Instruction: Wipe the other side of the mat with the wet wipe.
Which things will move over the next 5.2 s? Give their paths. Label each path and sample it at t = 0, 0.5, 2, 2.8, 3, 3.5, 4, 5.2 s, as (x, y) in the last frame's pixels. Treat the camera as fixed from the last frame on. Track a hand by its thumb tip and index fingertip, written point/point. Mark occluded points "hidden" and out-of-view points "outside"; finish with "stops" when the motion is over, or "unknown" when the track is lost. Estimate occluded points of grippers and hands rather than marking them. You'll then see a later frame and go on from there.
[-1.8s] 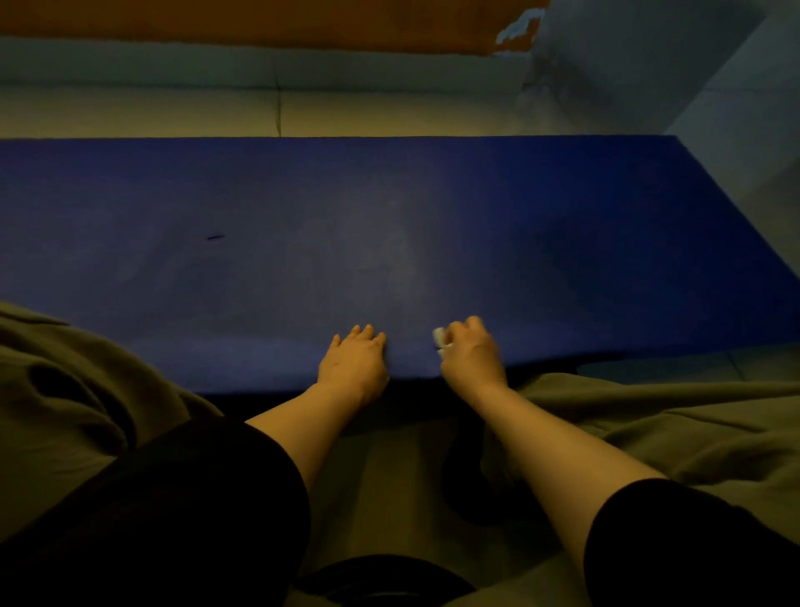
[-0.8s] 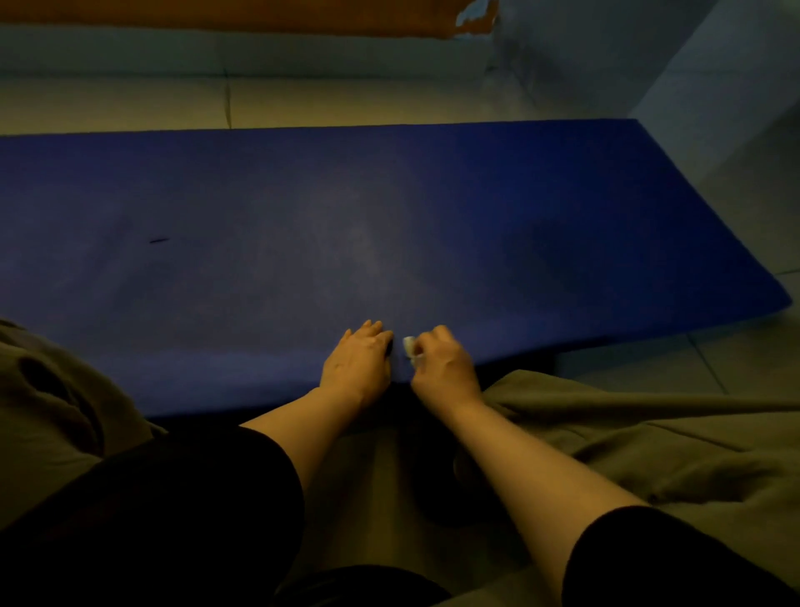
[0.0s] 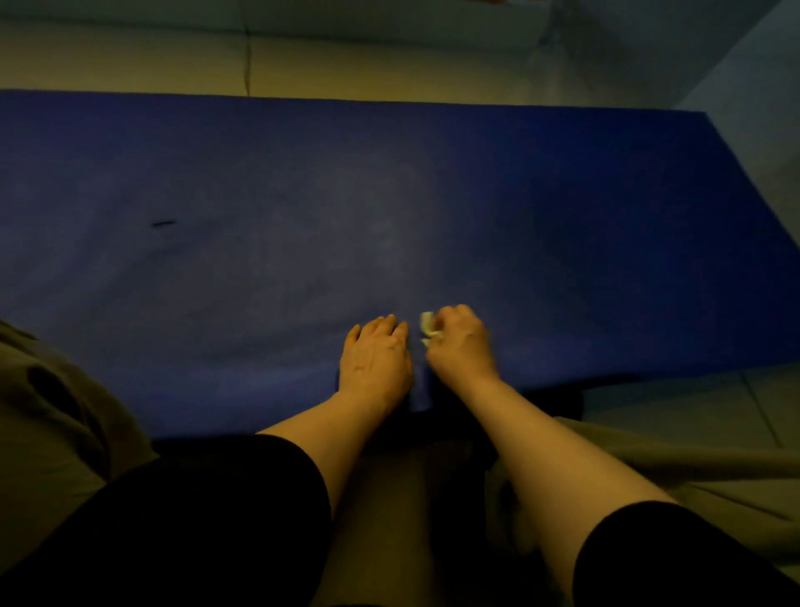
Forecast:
crumpled white wet wipe: (430, 327) (411, 315) (440, 254) (425, 218) (384, 239) (393, 212) (389, 183) (365, 147)
left hand: (405, 341)/(403, 312) (394, 325)/(380, 285) (393, 338)/(377, 243) (403, 271)/(372, 203) (392, 261)/(374, 191) (398, 232)/(366, 178) (402, 226)/(363, 177) (352, 155)/(348, 138)
right hand: (428, 334)/(440, 328) (407, 316)/(418, 313) (443, 255)/(448, 250) (425, 216)/(433, 213) (387, 249)/(394, 240) (394, 214)/(402, 216) (388, 178)/(396, 188) (365, 152)/(372, 147)

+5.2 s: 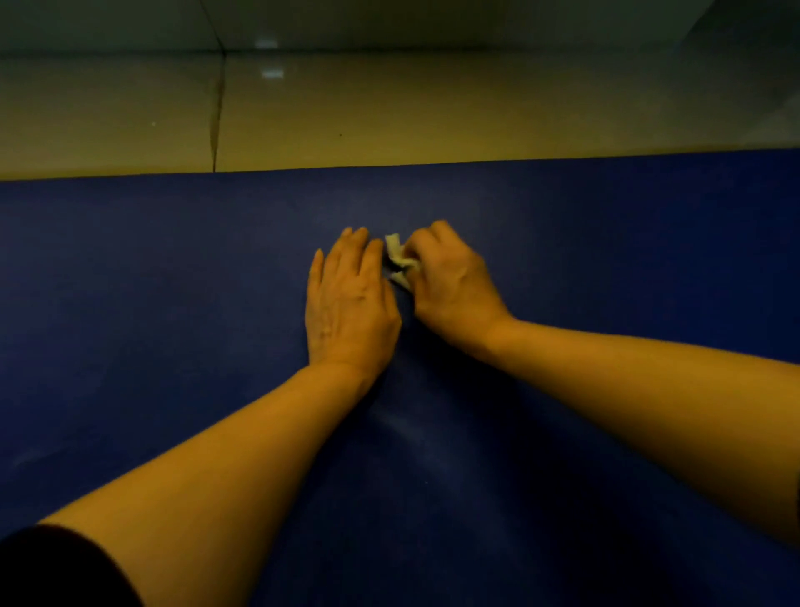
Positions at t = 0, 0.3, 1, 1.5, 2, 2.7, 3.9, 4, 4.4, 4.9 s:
crumpled white wet wipe: (400, 260) (438, 205) (428, 170) (515, 167) (525, 195) (460, 289) (470, 452) (493, 429) (477, 463) (543, 465)
left hand: (376, 277)/(371, 240) (380, 219)/(375, 175) (391, 219)/(381, 185) (423, 226)/(405, 189) (424, 225)/(404, 189) (432, 262)/(416, 208) (446, 404)/(412, 341) stops
right hand: (399, 270)/(412, 259) (437, 208)/(448, 200) (426, 162)/(438, 164) (513, 156)/(525, 157) (536, 191)/(537, 196) (466, 298)/(477, 294) (484, 461)/(483, 463) (498, 433)/(507, 438) (489, 476)/(495, 474) (545, 475)/(555, 476)

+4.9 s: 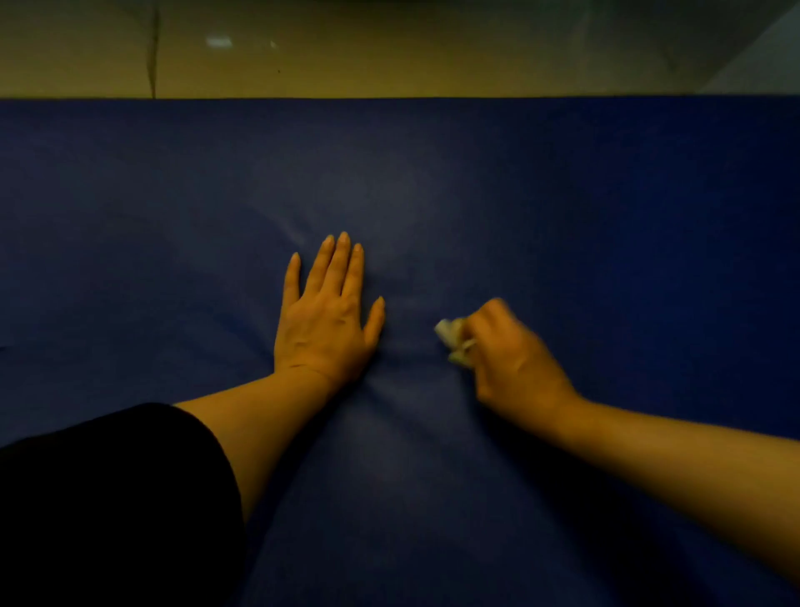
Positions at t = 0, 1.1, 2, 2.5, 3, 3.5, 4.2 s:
crumpled white wet wipe: (455, 339) (442, 469) (471, 552) (525, 591) outside outside outside
blue padded mat: (221, 334) (221, 334) (221, 334) (221, 334) (305, 335) (171, 342) (108, 355)
left hand: (379, 296)/(351, 247) (432, 532)/(410, 452) outside/(427, 540) outside/(420, 548) outside outside outside
right hand: (457, 347)/(464, 345) (453, 478)/(466, 463) (472, 548)/(491, 539) (513, 606)/(539, 578) outside outside outside

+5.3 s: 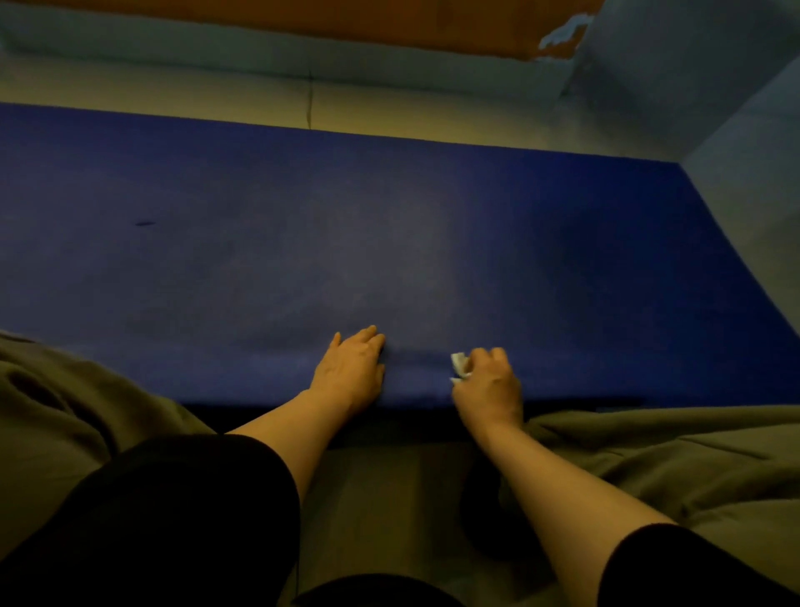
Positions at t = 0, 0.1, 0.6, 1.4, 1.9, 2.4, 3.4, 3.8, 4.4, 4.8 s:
crumpled white wet wipe: (460, 365) (398, 369) (395, 351) (403, 320) (394, 307) (405, 289) (432, 249) (439, 232) (394, 211) (400, 199)
left hand: (381, 360)/(381, 328) (383, 359)/(382, 326) (383, 343)/(380, 312) (387, 346)/(378, 283) (385, 351)/(378, 272) (385, 350)/(378, 271) (386, 291)/(370, 235) (378, 266)/(363, 207) (377, 272)/(370, 204) (378, 272)/(371, 203)
right hand: (461, 376)/(471, 366) (406, 387)/(409, 371) (396, 358)/(404, 350) (405, 324)/(410, 325) (394, 314)/(399, 315) (403, 291)/(413, 289) (434, 254)/(442, 251) (438, 236)/(446, 234) (400, 219)/(397, 217) (401, 207)/(401, 203)

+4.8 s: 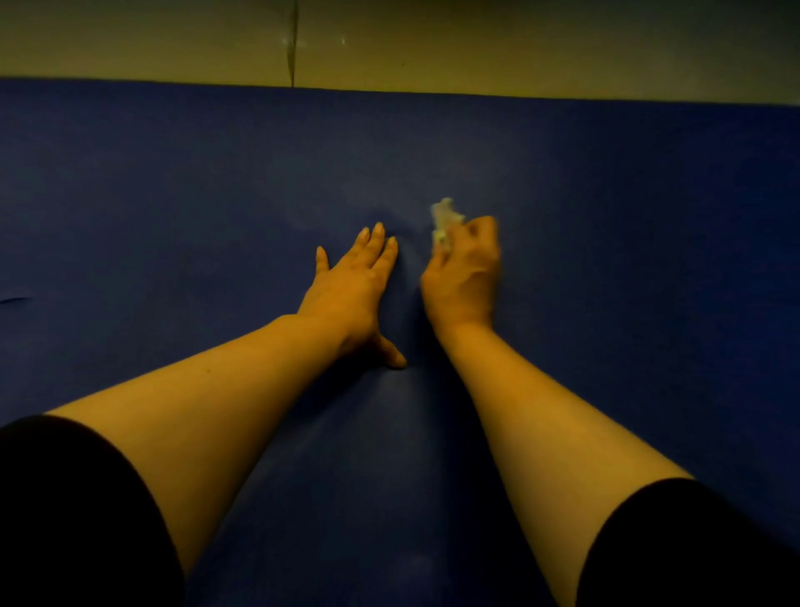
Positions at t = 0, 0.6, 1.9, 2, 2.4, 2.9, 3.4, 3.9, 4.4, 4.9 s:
crumpled white wet wipe: (444, 221) (426, 196) (457, 124) (473, 115) (465, 100) (526, 94) (499, 99) (466, 114) (434, 153) (444, 182)
left hand: (404, 363)/(393, 231) (408, 277)/(385, 226) (402, 194)/(386, 101) (402, 196)/(383, 100) (402, 197)/(372, 96) (425, 218)/(422, 117) (425, 217)/(421, 114) (427, 217)/(422, 111) (439, 272)/(415, 158) (439, 272)/(416, 159)
right hand: (445, 239)/(445, 226) (437, 208)/(432, 195) (468, 139)/(466, 138) (486, 133)/(481, 130) (472, 110)/(469, 106) (529, 111)/(533, 102) (502, 103)/(505, 106) (464, 128)/(473, 100) (433, 169)/(434, 125) (464, 207)/(460, 197)

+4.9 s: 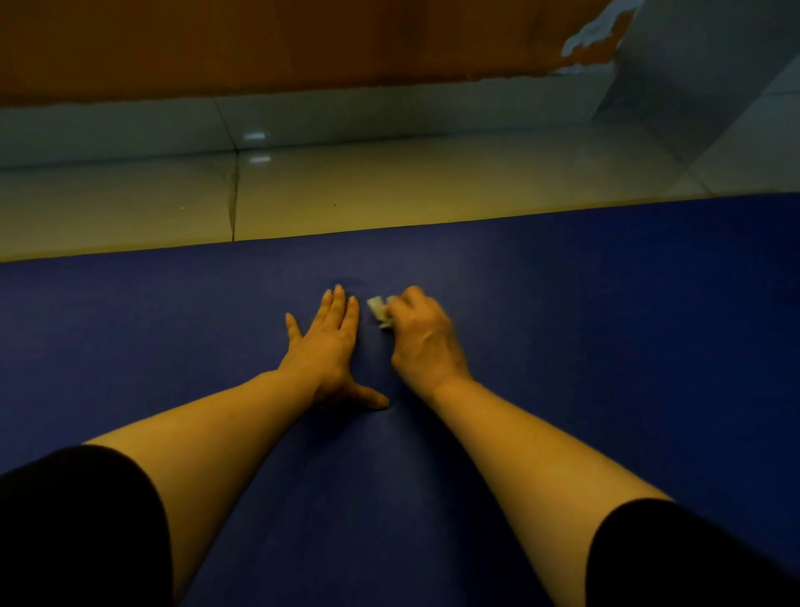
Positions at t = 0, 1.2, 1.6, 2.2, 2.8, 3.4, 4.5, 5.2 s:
crumpled white wet wipe: (380, 312) (358, 392) (382, 431) (437, 445) (457, 514) outside outside outside
left hand: (386, 401)/(352, 292) (382, 461)/(336, 392) (406, 549)/(342, 427) (407, 549)/(345, 426) (389, 596)/(357, 483) outside/(398, 606) outside outside
right hand: (402, 332)/(397, 324) (371, 405)/(366, 393) (396, 448)/(394, 448) (442, 459)/(447, 449) (467, 546)/(468, 537) outside outside outside

